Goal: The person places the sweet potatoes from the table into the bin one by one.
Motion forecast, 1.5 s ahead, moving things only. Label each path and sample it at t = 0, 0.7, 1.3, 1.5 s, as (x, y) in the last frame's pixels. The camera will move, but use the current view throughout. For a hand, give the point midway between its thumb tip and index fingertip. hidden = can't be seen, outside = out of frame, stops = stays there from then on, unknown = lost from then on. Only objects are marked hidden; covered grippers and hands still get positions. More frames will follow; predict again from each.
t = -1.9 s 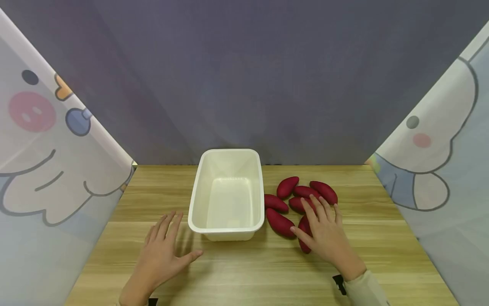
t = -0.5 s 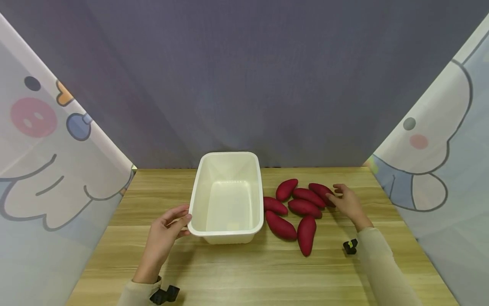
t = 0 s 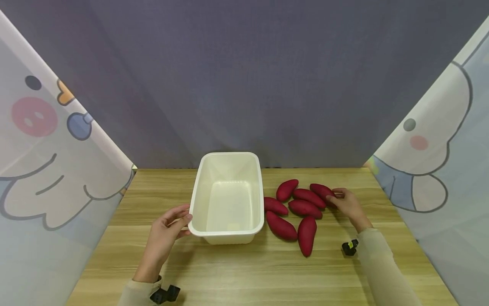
red sweet potato: (322, 193) (315, 180) (266, 160) (251, 157)
right hand: (333, 196) (325, 180) (273, 160) (256, 156)

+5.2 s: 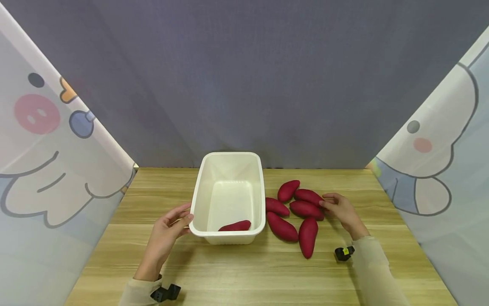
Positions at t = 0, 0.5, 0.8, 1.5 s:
red sweet potato: (309, 197) (309, 193) (304, 185) (254, 156)
right hand: (324, 201) (325, 195) (320, 186) (269, 154)

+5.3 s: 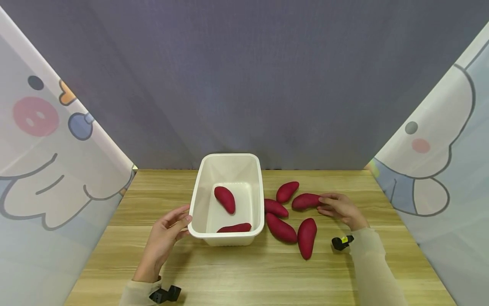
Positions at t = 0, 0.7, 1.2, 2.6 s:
red sweet potato: (306, 201) (303, 187) (283, 172) (218, 193)
right hand: (323, 200) (320, 184) (298, 166) (221, 168)

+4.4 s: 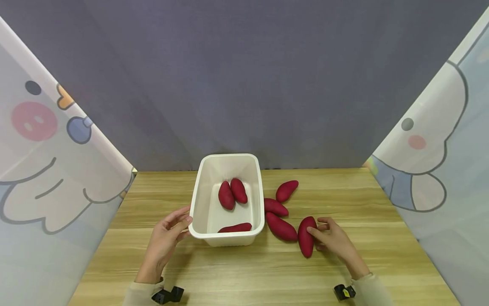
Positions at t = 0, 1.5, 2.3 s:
red sweet potato: (306, 236) (289, 189) (224, 160)
right hand: (316, 229) (296, 179) (225, 149)

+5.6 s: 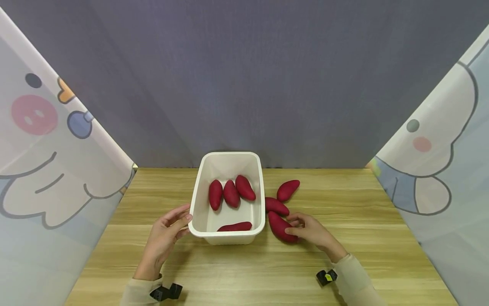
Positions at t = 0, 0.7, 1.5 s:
red sweet potato: (283, 228) (288, 205) (252, 153)
right hand: (287, 229) (297, 206) (258, 151)

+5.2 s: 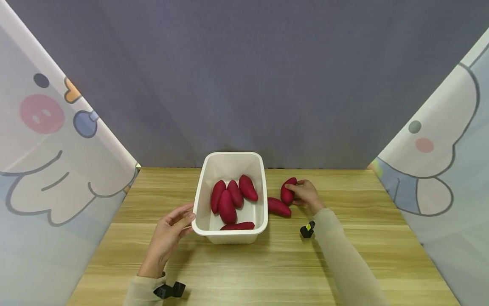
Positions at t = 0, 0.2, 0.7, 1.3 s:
red sweet potato: (288, 191) (289, 191) (290, 184) (272, 160)
right hand: (293, 186) (294, 185) (295, 177) (276, 151)

